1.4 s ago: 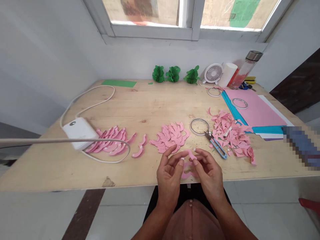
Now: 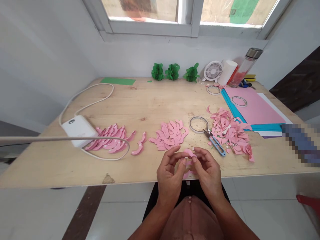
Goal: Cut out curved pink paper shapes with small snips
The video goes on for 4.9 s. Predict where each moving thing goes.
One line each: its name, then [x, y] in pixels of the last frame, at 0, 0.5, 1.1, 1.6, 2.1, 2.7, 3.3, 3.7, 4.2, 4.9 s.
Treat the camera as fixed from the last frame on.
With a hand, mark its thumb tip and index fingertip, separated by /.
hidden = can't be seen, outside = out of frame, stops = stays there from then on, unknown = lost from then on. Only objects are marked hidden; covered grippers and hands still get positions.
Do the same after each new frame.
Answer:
curved pink paper cutout: [189, 162] [189, 162] [188, 168] [189, 171] [188, 171] [188, 171] [188, 172] [187, 173] [187, 174] [187, 176]
left hand: [186, 159]/[180, 148] [188, 161]/[183, 153] [185, 160]/[180, 152] [184, 158]/[183, 152] [183, 158]/[183, 154] [181, 159]/[184, 160] [181, 161]/[186, 161] [180, 159]/[183, 159] [179, 159]/[184, 161] [180, 160]/[184, 163]

